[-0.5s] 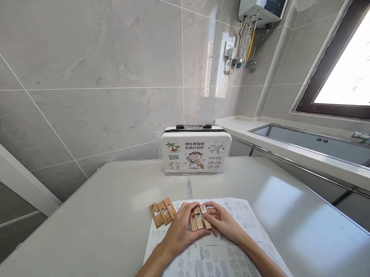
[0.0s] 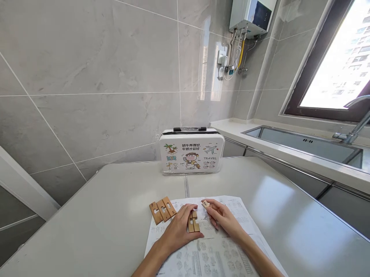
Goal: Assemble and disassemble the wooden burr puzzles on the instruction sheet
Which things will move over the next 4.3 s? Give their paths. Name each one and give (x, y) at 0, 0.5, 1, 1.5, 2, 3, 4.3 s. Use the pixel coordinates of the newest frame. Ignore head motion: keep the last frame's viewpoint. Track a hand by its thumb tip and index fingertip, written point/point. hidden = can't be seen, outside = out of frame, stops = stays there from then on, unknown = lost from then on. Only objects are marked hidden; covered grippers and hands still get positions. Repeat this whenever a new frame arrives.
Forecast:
notched wooden puzzle bar: (206, 205) (212, 207) (209, 209) (203, 218) (200, 220) (187, 204) (190, 205)
notched wooden puzzle bar: (190, 223) (191, 222) (199, 220) (198, 218) (201, 222) (190, 209) (192, 211)
notched wooden puzzle bar: (195, 221) (195, 221) (195, 221) (195, 221) (195, 221) (195, 221) (202, 213)
left hand: (203, 240)/(199, 209) (197, 240)/(192, 216) (206, 238)/(201, 210) (204, 232)/(197, 206) (206, 240)/(201, 212) (196, 212)/(187, 200) (200, 218)/(190, 201)
right hand: (206, 206)/(202, 204) (216, 204)/(209, 207) (214, 212)/(210, 214) (210, 216)/(206, 220) (207, 215)/(207, 220) (203, 222)/(204, 222) (203, 215)/(201, 212)

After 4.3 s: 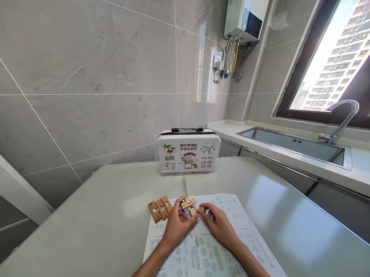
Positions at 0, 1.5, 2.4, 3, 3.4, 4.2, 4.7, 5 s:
notched wooden puzzle bar: (188, 203) (192, 208) (191, 211) (197, 213) (202, 208) (230, 196) (234, 197) (233, 197)
notched wooden puzzle bar: (190, 209) (194, 213) (196, 214) (197, 215) (203, 210) (229, 195) stops
notched wooden puzzle bar: (200, 210) (199, 212) (198, 212) (195, 214) (201, 209) (232, 196) (235, 197) (235, 197)
left hand: (199, 214)/(189, 199) (199, 222)/(194, 202) (201, 225)/(196, 203) (203, 230)/(198, 204) (202, 228)/(197, 202) (201, 224)/(198, 207) stops
right hand: (201, 212)/(199, 209) (202, 215)/(198, 209) (204, 211)/(200, 207) (202, 211)/(203, 222) (208, 203)/(208, 216) (229, 196)/(232, 200) (234, 197)/(237, 200) (234, 196)/(236, 200)

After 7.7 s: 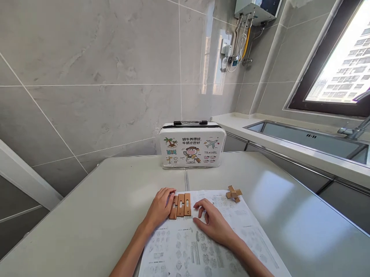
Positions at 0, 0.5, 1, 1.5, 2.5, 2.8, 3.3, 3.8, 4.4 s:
flat slotted wooden puzzle piece: (174, 208) (174, 206) (175, 206) (177, 192) (182, 195) (181, 195) (181, 198) (183, 199) (184, 197)
flat slotted wooden puzzle piece: (187, 205) (187, 205) (189, 202) (192, 189) (190, 189) (190, 189) (190, 192) (190, 195) (190, 195)
left hand: (173, 194)/(177, 194) (178, 200)/(170, 204) (177, 199)/(172, 207) (176, 188)/(180, 195) (181, 193)/(186, 198) (181, 193)/(185, 198) (182, 195)/(185, 201) (182, 197)/(181, 205) (180, 196)/(184, 198)
right hand: (196, 219)/(194, 211) (188, 218)/(184, 196) (188, 214)/(188, 196) (194, 195)/(191, 188) (196, 200)/(190, 189) (194, 201)/(189, 189) (192, 204)/(189, 191) (193, 210)/(190, 194) (192, 207)/(190, 190)

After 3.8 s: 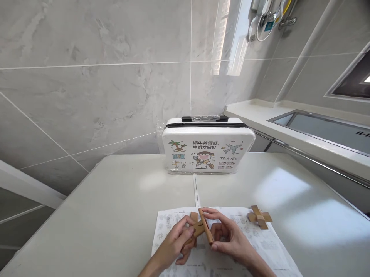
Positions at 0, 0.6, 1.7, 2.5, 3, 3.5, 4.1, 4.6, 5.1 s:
flat slotted wooden puzzle piece: (196, 232) (197, 226) (202, 226) (207, 228) (208, 229) (195, 215) (185, 205) (188, 208) (190, 212)
flat slotted wooden puzzle piece: (194, 219) (194, 219) (194, 219) (194, 219) (194, 219) (194, 219) (198, 226) (208, 215) (207, 220)
flat slotted wooden puzzle piece: (206, 226) (206, 224) (209, 226) (202, 232) (201, 234) (191, 219) (184, 212) (189, 214) (190, 218)
left hand: (194, 226)/(193, 233) (192, 222)/(196, 222) (193, 224)/(198, 223) (196, 227)/(198, 234) (197, 228)/(197, 234) (187, 216)/(187, 226) (182, 211)/(186, 212) (193, 220)/(195, 216) (194, 223)/(195, 220)
right hand: (210, 248)/(204, 218) (209, 244)/(204, 211) (211, 246)/(208, 207) (202, 257)/(200, 211) (202, 258)/(199, 212) (204, 247)/(202, 211) (200, 239)/(199, 214) (216, 220)/(206, 210) (211, 232)/(205, 212)

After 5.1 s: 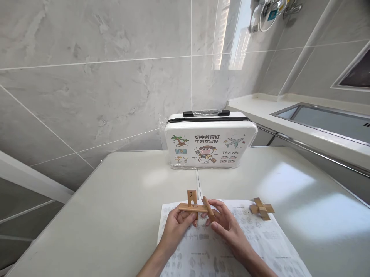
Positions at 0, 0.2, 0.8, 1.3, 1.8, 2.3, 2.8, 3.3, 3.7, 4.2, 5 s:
flat slotted wooden puzzle piece: (193, 203) (195, 206) (200, 209) (198, 207) (201, 211) (202, 213) (204, 215) (207, 212) (201, 224) (206, 208) (238, 196)
flat slotted wooden puzzle piece: (209, 209) (206, 213) (206, 218) (204, 217) (205, 221) (204, 222) (206, 222) (201, 209) (201, 227) (205, 210) (238, 197)
flat slotted wooden puzzle piece: (193, 209) (193, 211) (200, 215) (198, 213) (202, 218) (204, 219) (205, 217) (206, 215) (200, 224) (206, 209) (240, 197)
left hand: (196, 213)/(197, 211) (200, 215)/(199, 215) (203, 219)/(203, 219) (201, 217)/(195, 207) (202, 223)/(196, 202) (204, 228)/(197, 201) (205, 229)/(197, 202) (201, 223)/(191, 200) (190, 214)/(188, 198) (186, 205)/(189, 199) (191, 208)/(191, 202)
right hand: (212, 221)/(207, 203) (208, 227)/(205, 205) (206, 231)/(205, 207) (205, 227)/(204, 208) (203, 232)/(202, 211) (202, 235)/(204, 211) (205, 230)/(208, 210) (213, 220)/(205, 206) (208, 215)/(209, 226) (212, 212)/(212, 226) (234, 198)/(235, 208)

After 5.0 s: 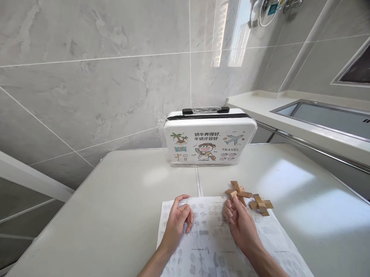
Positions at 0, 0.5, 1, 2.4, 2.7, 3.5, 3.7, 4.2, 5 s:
left hand: (191, 205)/(191, 199) (191, 205)/(190, 199) (193, 205)/(194, 202) (196, 207)/(193, 221) stops
right hand: (234, 194)/(234, 204) (238, 192)/(238, 199) (225, 197)/(222, 206) (202, 219)/(205, 229) (200, 222)/(203, 231) (200, 222)/(202, 231) (200, 222)/(202, 231) (199, 220)/(202, 229) (246, 197)/(239, 217)

